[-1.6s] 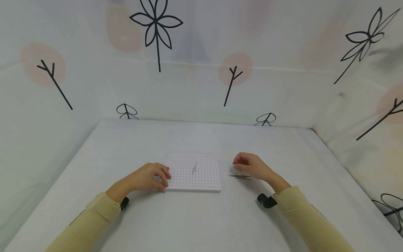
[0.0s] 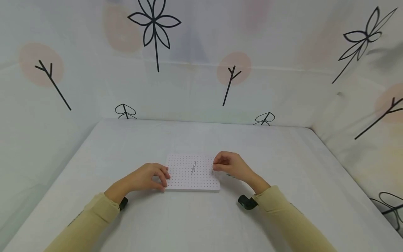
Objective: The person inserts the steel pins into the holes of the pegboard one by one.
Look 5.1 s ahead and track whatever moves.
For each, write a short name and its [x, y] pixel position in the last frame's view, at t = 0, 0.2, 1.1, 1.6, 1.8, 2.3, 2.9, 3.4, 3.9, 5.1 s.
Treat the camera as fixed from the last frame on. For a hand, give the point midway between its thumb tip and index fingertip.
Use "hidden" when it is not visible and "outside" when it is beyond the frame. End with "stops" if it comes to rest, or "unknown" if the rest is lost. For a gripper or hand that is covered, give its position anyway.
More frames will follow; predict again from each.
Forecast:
steel pin: [213, 164] [211, 165] [200, 167] [196, 168] [195, 169] stops
right hand: [219, 167] [216, 167] [207, 168] [203, 169] [202, 170] [202, 172] [207, 172] [215, 172] [225, 170] [242, 175]

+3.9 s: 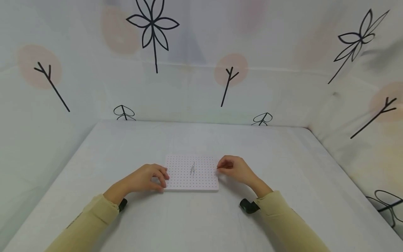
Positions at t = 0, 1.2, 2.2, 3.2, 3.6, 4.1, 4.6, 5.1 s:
steel pin: hidden hidden [234, 176] [231, 168] [229, 163] [223, 166] [217, 165] [211, 166]
right hand: [224, 170] [241, 174] [239, 178] [238, 171] [235, 167] [230, 168] [223, 166] [218, 167]

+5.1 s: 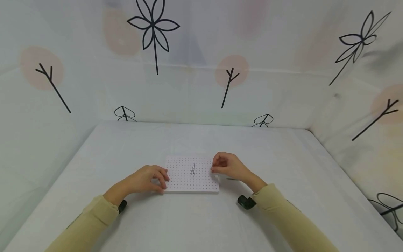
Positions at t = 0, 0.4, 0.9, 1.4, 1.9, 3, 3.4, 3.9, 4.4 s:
steel pin: [212, 167] [206, 168] [201, 169] [197, 169] stops
right hand: [218, 169] [214, 169] [208, 169] [204, 169] [204, 171] [217, 171] [224, 172] [232, 174] [240, 176]

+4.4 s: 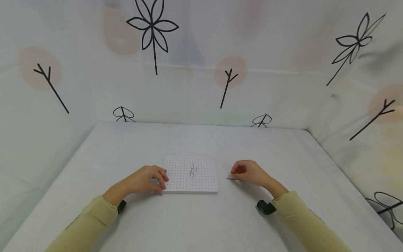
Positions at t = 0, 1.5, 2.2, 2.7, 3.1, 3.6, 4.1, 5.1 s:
steel pin: hidden [233, 177] [231, 167] [227, 166] [219, 166] [211, 167] [204, 168] [197, 170]
right hand: [239, 176] [238, 178] [237, 170] [233, 168] [226, 167] [218, 168] [211, 170] [204, 171]

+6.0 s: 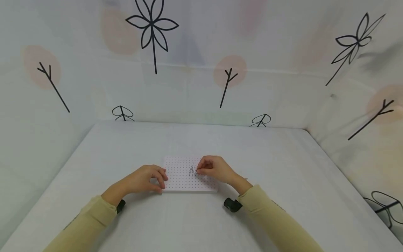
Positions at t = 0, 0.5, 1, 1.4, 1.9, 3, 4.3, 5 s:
right hand: [203, 172] [203, 174] [208, 174] [213, 175] [224, 177] [238, 178] [239, 180] [239, 173]

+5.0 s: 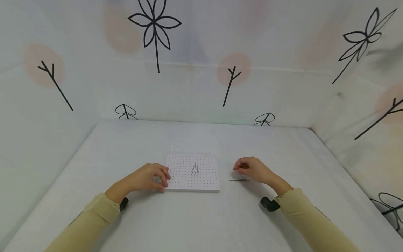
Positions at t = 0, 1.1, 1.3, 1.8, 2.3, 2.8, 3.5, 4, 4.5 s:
steel pin: [234, 171] [230, 169] [226, 168] [218, 167] [211, 167] [205, 169] [198, 173] [194, 173] [193, 174]
right hand: [241, 173] [236, 172] [233, 171] [224, 169] [218, 169] [212, 171] [204, 175] [200, 175] [200, 175]

